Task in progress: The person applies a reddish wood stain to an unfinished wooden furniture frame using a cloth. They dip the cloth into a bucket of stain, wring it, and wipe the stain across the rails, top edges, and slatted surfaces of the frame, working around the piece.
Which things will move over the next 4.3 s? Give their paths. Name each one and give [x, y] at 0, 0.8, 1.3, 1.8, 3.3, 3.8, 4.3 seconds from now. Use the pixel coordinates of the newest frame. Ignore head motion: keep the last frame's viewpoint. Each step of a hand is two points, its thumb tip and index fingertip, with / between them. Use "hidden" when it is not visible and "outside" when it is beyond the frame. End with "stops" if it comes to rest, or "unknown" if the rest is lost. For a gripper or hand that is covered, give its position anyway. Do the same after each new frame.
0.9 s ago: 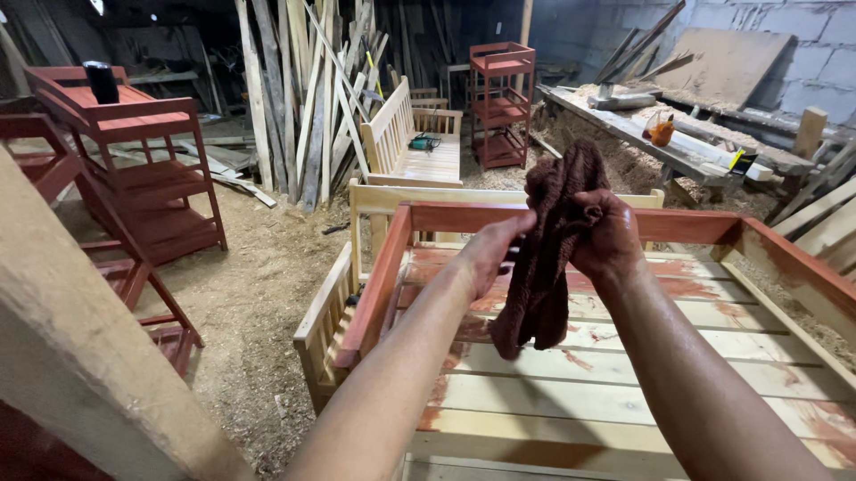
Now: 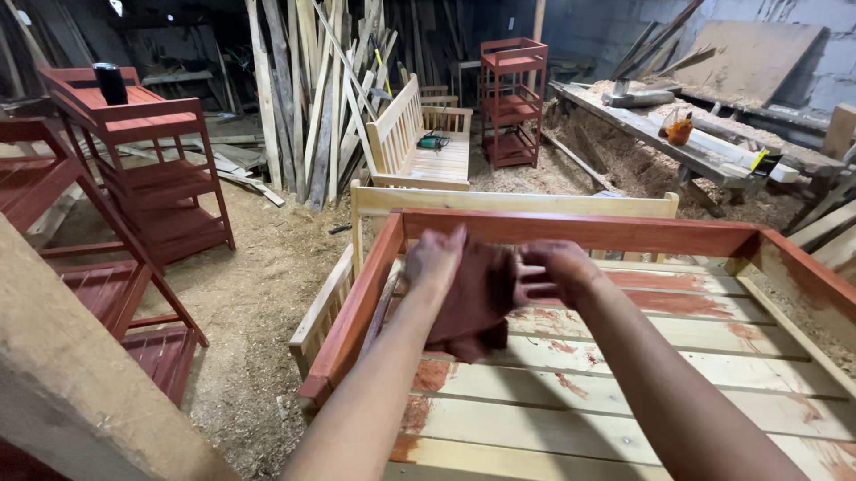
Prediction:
dark reddish-brown staining cloth: [471, 297] [448, 311] [517, 310] [480, 290] [501, 293] [510, 305] [456, 296]
left hand: [462, 231]/[438, 240] [500, 322]/[445, 286] [564, 318]/[527, 285] [495, 305]/[493, 291] [494, 220]/[501, 218] [548, 297]/[527, 270] [460, 273]/[450, 270]
right hand: [526, 244]/[518, 255] [619, 301]/[623, 293] [615, 302]/[616, 295] [627, 313]/[626, 306] [639, 313]/[641, 310] [641, 322]/[643, 317] [644, 324]/[647, 319]

